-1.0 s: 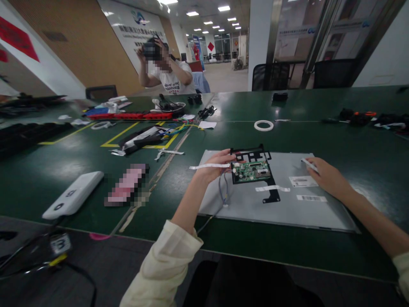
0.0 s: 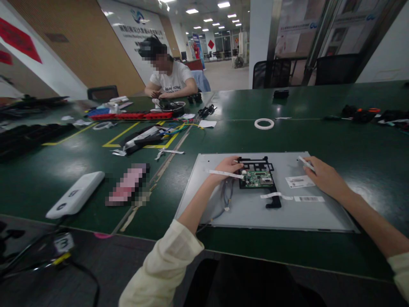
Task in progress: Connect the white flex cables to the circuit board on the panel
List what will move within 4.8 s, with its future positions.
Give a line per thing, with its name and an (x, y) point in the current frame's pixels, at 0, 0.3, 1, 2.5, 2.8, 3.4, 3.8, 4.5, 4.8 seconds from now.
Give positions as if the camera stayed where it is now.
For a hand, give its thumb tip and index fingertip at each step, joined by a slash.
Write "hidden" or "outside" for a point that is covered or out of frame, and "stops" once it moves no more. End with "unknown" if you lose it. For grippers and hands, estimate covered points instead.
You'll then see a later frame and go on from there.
green circuit board in black bracket: (257, 177) (258, 177) (258, 177) (247, 179) stops
white flat strip: (306, 163) (307, 163) (310, 161) (252, 172) (250, 174) (251, 173) (253, 169) (252, 174) (254, 171)
long white flat strip: (226, 174) (228, 176) (225, 183) (219, 176) (219, 176) (219, 176) (222, 178) (225, 182) (225, 180)
short white flat strip: (276, 195) (276, 196) (275, 196) (261, 198) stops
left hand: (246, 166)/(246, 162) (244, 166)/(243, 163) (247, 193)/(253, 160) (244, 164)/(236, 171) (244, 166)/(235, 171) (243, 164)/(235, 169) (244, 161)/(242, 166) (252, 176)/(254, 175) (251, 172)/(254, 166)
right hand: (306, 168)/(302, 161) (306, 168)/(302, 161) (307, 167)/(307, 160) (262, 180)/(256, 175) (259, 182)/(254, 178) (259, 179)/(256, 168) (263, 179)/(260, 179) (262, 182)/(256, 177) (263, 179)/(256, 169)

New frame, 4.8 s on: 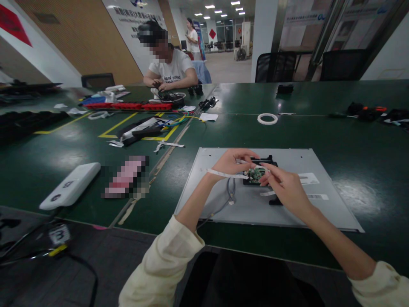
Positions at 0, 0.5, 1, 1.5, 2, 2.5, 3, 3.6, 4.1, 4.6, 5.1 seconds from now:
white flat strip: (258, 166) (260, 170) (255, 175) (241, 181) (235, 181) (235, 182) (232, 178) (233, 175) stops
long white flat strip: (228, 175) (227, 172) (219, 171) (210, 169) (213, 172) (213, 172) (211, 171) (231, 183) (232, 184) (241, 193) (250, 200)
short white flat strip: (268, 194) (268, 194) (268, 194) (268, 194) (268, 194) (268, 194) (268, 194) (268, 194) (277, 189) (281, 193) (281, 189)
left hand: (255, 167)/(259, 161) (250, 163)/(252, 155) (244, 165)/(247, 163) (238, 172)/(241, 168) (232, 174)/(234, 171) (231, 173)/(233, 170) (227, 171)/(232, 166) (258, 186)/(264, 184) (257, 184)/(265, 183) (276, 194)/(277, 195) (273, 189)/(279, 185)
right hand: (268, 175)/(260, 165) (265, 176)/(262, 173) (265, 181)/(257, 173) (252, 190)/(246, 189) (245, 191)/(241, 190) (244, 195)/(238, 192) (242, 211)/(236, 202) (292, 184)/(287, 182) (288, 192)/(287, 194) (286, 193)/(285, 196) (288, 188)/(286, 181)

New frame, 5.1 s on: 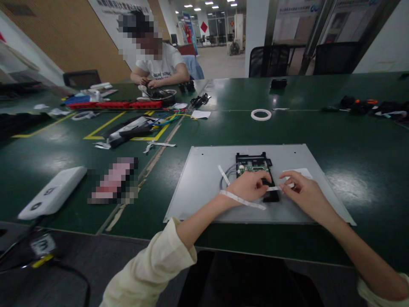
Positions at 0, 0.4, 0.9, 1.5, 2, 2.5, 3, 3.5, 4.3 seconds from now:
long white flat strip: (243, 200) (249, 206) (247, 206) (246, 203) (244, 199) (266, 165) (265, 151) (265, 158) (267, 151)
left hand: (266, 188)/(272, 184) (266, 190)/(268, 186) (265, 191)/(265, 185) (260, 188)/(266, 186) (257, 179)/(262, 177) (240, 160)/(242, 156) (244, 157)/(248, 149) (256, 159)/(259, 151) (250, 150)/(255, 142)
right hand: (281, 186)/(279, 179) (280, 188)/(279, 183) (287, 187)/(288, 180) (282, 190)/(278, 188) (268, 201)/(264, 197) (290, 181)/(288, 178) (281, 161)/(278, 159) (277, 164)/(275, 163) (280, 163)/(277, 161)

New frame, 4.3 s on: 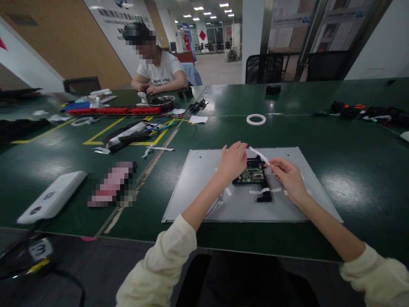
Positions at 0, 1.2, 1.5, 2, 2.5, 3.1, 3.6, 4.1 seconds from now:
grey metal display panel: (249, 183) (249, 183) (249, 183) (249, 183) (249, 183) (249, 183) (259, 182) (296, 173)
green circuit board in black bracket: (251, 174) (251, 174) (251, 174) (251, 174) (251, 174) (251, 174) (253, 173) (290, 162)
white flat strip: (228, 190) (228, 190) (228, 190) (228, 190) (228, 190) (228, 190) (231, 178) (266, 158)
long white flat strip: (259, 154) (263, 165) (261, 164) (260, 164) (259, 163) (260, 164) (269, 161) (307, 156)
short white flat strip: (265, 190) (265, 190) (265, 190) (265, 190) (265, 190) (265, 190) (272, 189) (302, 178)
left hand: (243, 154)/(249, 146) (254, 160)/(257, 159) (253, 161)/(256, 158) (253, 161)/(256, 158) (253, 160)/(253, 150) (246, 153)/(245, 142) (207, 140)/(210, 136) (205, 143)/(208, 141)
right hand: (271, 166)/(269, 163) (272, 167)/(273, 165) (269, 171)/(269, 167) (269, 174)/(266, 171) (276, 190)/(266, 175) (278, 191)/(269, 173) (286, 189)/(280, 170) (318, 184)/(319, 168)

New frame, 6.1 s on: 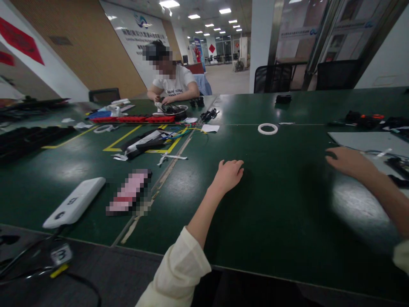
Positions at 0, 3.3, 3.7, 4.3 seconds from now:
left hand: (243, 169)/(245, 165) (248, 164)/(248, 167) (255, 168)/(254, 170) (258, 169)/(257, 172)

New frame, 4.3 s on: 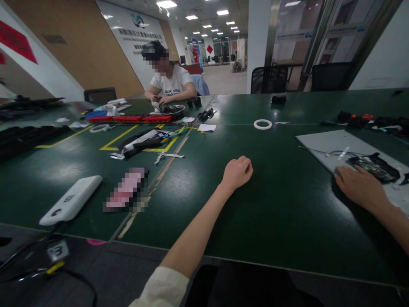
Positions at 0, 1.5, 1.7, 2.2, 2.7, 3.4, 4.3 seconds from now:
grey metal display panel: (361, 164) (308, 185) (287, 186) (271, 193) (270, 192) (266, 193) (266, 193)
green circuit board in black bracket: (374, 167) (298, 171) (283, 174) (264, 181) stops
white flat strip: (343, 153) (271, 166) (256, 174) (238, 187) stops
long white flat strip: hidden (313, 166) (297, 168) (276, 172) stops
left hand: (250, 166)/(250, 169) (237, 155)/(238, 158) (232, 154)/(234, 155) (231, 161)/(232, 155) (234, 163)/(232, 158) (234, 164)/(232, 161) (238, 165)/(234, 161)
right hand: (336, 178)/(337, 174) (287, 208)/(277, 195) (279, 219)/(267, 206) (271, 233)/(255, 222) (271, 233)/(255, 220) (294, 165)/(288, 160) (294, 170)/(289, 166)

